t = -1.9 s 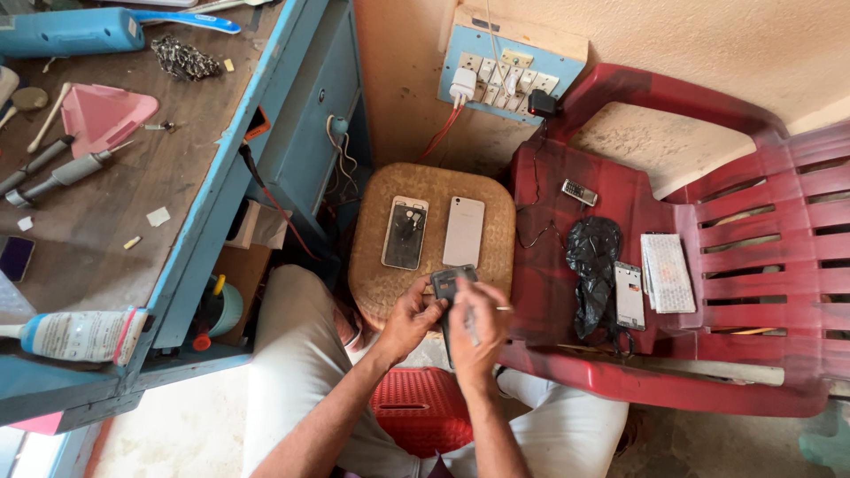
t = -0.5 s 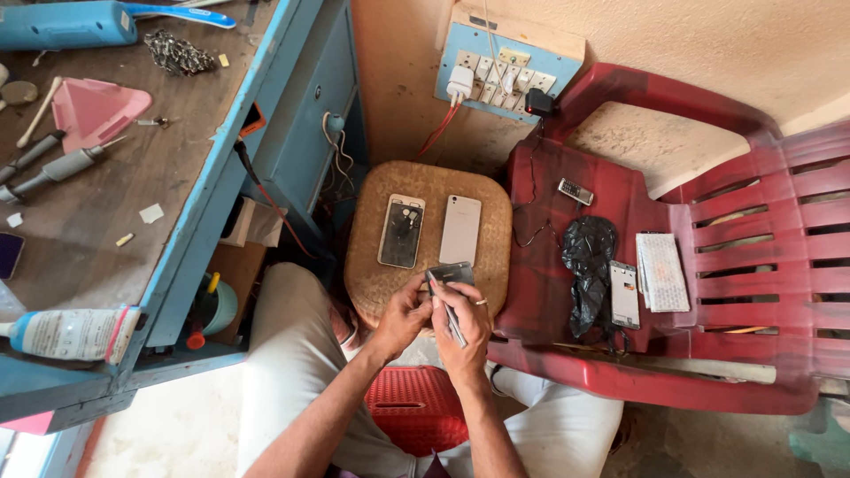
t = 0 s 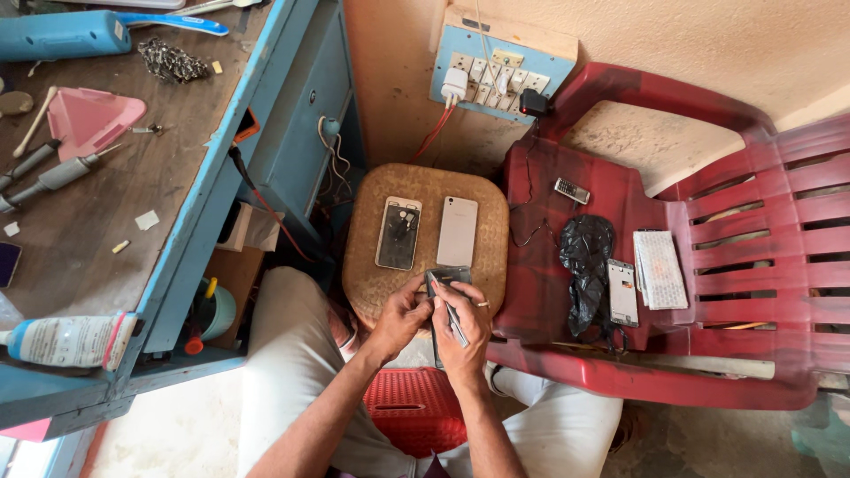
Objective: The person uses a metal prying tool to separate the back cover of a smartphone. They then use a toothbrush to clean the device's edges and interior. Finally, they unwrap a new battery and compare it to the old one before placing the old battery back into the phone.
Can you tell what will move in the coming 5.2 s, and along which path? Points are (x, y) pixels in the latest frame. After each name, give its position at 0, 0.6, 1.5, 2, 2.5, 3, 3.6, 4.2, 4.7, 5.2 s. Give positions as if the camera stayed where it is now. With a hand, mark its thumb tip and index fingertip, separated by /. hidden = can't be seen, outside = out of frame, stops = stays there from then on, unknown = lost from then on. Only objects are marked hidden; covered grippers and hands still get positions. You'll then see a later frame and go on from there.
metal prying tool: (450, 316) (483, 318) (473, 314) (458, 320) (469, 320) (461, 319) (476, 320) stops
right hand: (437, 300)/(439, 286) (469, 289)/(475, 279) (459, 292)/(461, 276) (446, 294)/(447, 281) (455, 293)/(454, 278) (441, 298)/(441, 284) (462, 295)/(462, 281) (472, 294)/(477, 286) stops

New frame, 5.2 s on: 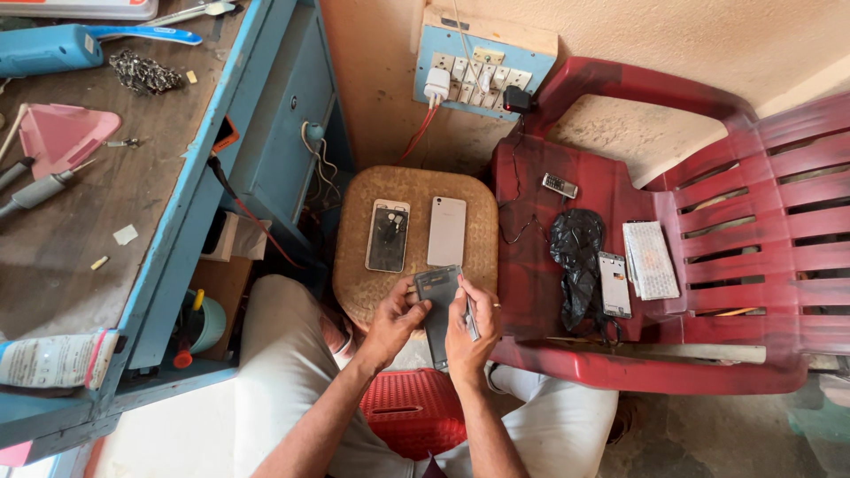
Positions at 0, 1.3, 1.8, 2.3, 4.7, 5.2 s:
dark smartphone body: (440, 313) (437, 290) (439, 289) (447, 286) (442, 250) (429, 246)
metal prying tool: (470, 319) (455, 318) (455, 320) (442, 323) hidden hidden
blue and white toothbrush: (147, 32) (147, 32) (147, 32) (147, 32) (150, 41) (475, 212)
left hand: (427, 304)/(429, 279) (414, 293)/(410, 280) (416, 294)/(413, 283) (419, 295)/(418, 282) (433, 270)/(442, 262) (404, 247)/(441, 240)
right hand: (460, 292)/(464, 283) (444, 294)/(445, 280) (443, 296)/(447, 287) (426, 295)/(429, 288) (166, 43)/(157, 28) (485, 265)/(482, 246)

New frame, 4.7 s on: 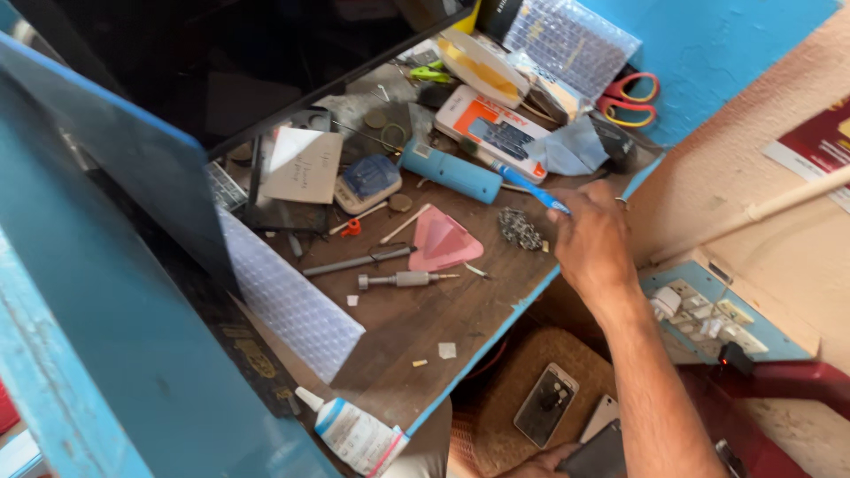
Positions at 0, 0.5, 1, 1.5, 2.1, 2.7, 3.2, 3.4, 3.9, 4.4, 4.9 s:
dark smartphone body: (598, 454) (607, 458) (615, 473) (620, 468) outside outside outside outside outside (596, 475) (600, 477)
blue and white toothbrush: (534, 190) (686, 474) outside outside outside outside outside outside outside outside outside
left hand: (584, 471)/(585, 459) (585, 445)/(618, 458) (592, 454)/outside (600, 447)/(641, 458) (592, 469)/outside (596, 465)/(626, 467) (583, 463)/outside (584, 467)/outside (581, 460)/(619, 477) (577, 459)/(611, 472) (579, 457)/(613, 467)
right hand: (555, 207)/(555, 193) outside outside outside outside outside outside outside outside outside outside

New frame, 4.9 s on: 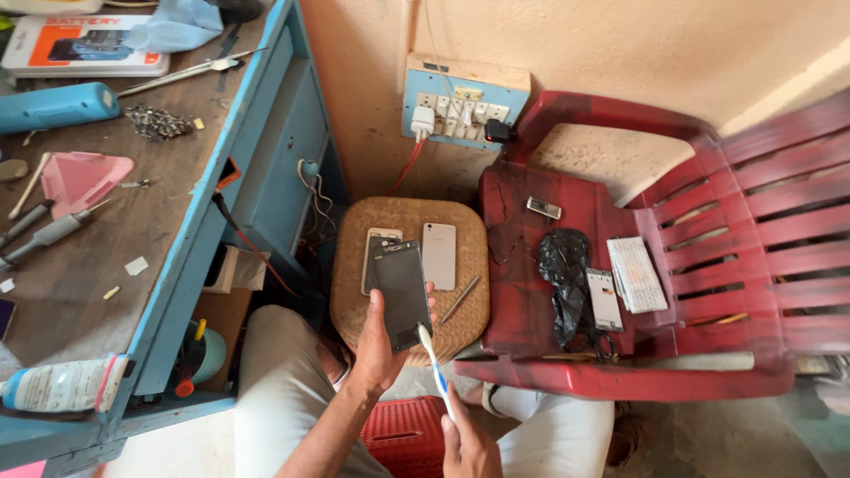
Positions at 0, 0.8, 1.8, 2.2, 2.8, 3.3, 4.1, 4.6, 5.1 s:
dark smartphone body: (402, 295) (413, 302) (374, 289) (371, 290) (400, 297) (394, 279) (384, 271) (418, 281) (426, 267)
blue and white toothbrush: (437, 372) (443, 331) (442, 360) (397, 372) (406, 298) (418, 358) (462, 263) (449, 252) (449, 252)
left hand: (371, 293)/(414, 280) (387, 293)/(432, 286) (357, 286)/(402, 269) (356, 285)/(403, 269) (386, 295)/(426, 285) (348, 284)/(392, 266) (367, 278)/(382, 272) (401, 304)/(398, 288) (401, 301)/(385, 273)
right hand: (445, 415)/(449, 382) (441, 381)/(449, 348) (448, 414)/(456, 382) (427, 412)/(432, 381) (424, 351)/(428, 317) (431, 403)/(435, 372) (453, 302)/(458, 293) (559, 265)/(572, 275) (624, 305)/(660, 286)

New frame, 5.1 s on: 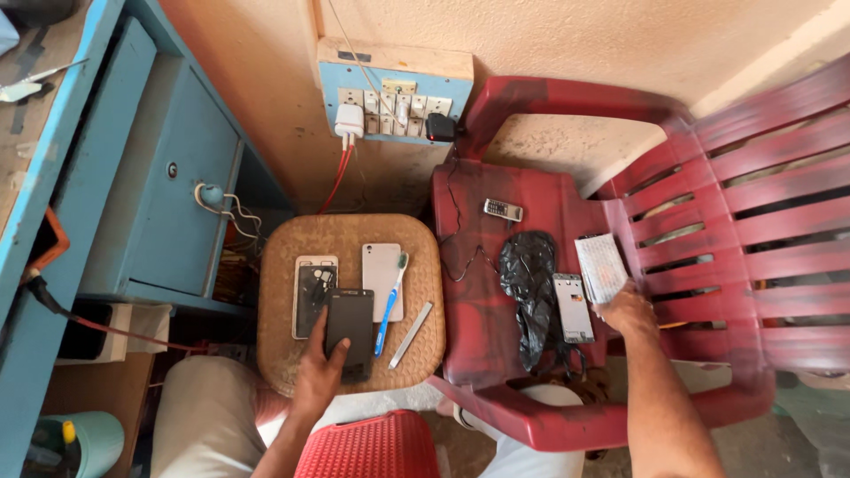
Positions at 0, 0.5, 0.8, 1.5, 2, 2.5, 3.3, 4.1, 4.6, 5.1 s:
dark smartphone body: (349, 333) (355, 330) (360, 329) (356, 311) stops
bubble wrap pouch: (603, 266) (600, 274) (620, 256) (372, 349) (362, 343) (356, 330) (355, 340) (353, 345) (357, 341) (366, 335)
left hand: (345, 341)/(324, 308) (355, 344)/(345, 315) (355, 344)/(347, 316) (333, 329)/(339, 305) (324, 330)/(325, 294) (312, 326)/(316, 295) (306, 318)/(314, 305) (303, 321)/(310, 318) (302, 320)/(325, 316) (313, 325)/(327, 325)
right hand: (596, 308)/(633, 283) (588, 302)/(633, 278) (601, 278)/(622, 262) (425, 346)/(407, 342) (421, 330)/(427, 308) (427, 337)/(423, 326) (420, 338)/(416, 336) (422, 333)/(415, 338) (432, 329)/(420, 322) (438, 325)/(428, 320)

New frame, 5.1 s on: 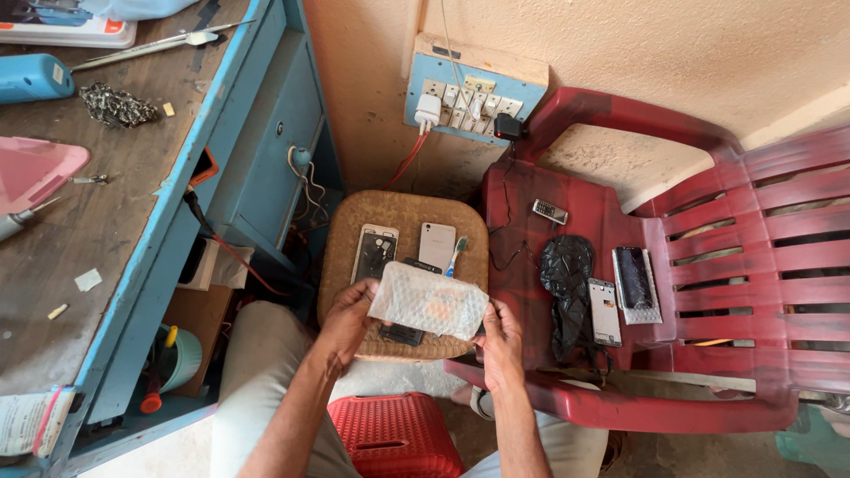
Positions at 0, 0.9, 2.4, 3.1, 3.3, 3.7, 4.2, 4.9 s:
bubble wrap pouch: (429, 300) (425, 306) (411, 337) (410, 338) (409, 342) (417, 335) (391, 309) (401, 255)
replacement phone screen with orange flex cable: hidden hidden hidden hidden hidden hidden (468, 320) (484, 289)
left hand: (376, 287)/(388, 289) (385, 298)/(396, 293) (429, 318)/(428, 310) (427, 314)/(424, 310) (429, 315)/(425, 312) (412, 302)/(407, 292) (352, 287)/(351, 286) (371, 267)/(355, 263)
right hand: (489, 305)/(478, 301) (483, 307)/(473, 300) (450, 326)/(447, 315) (446, 335)/(440, 315) (445, 334)/(438, 313) (458, 329)/(451, 308) (481, 316)/(476, 298) (531, 309)/(529, 288)

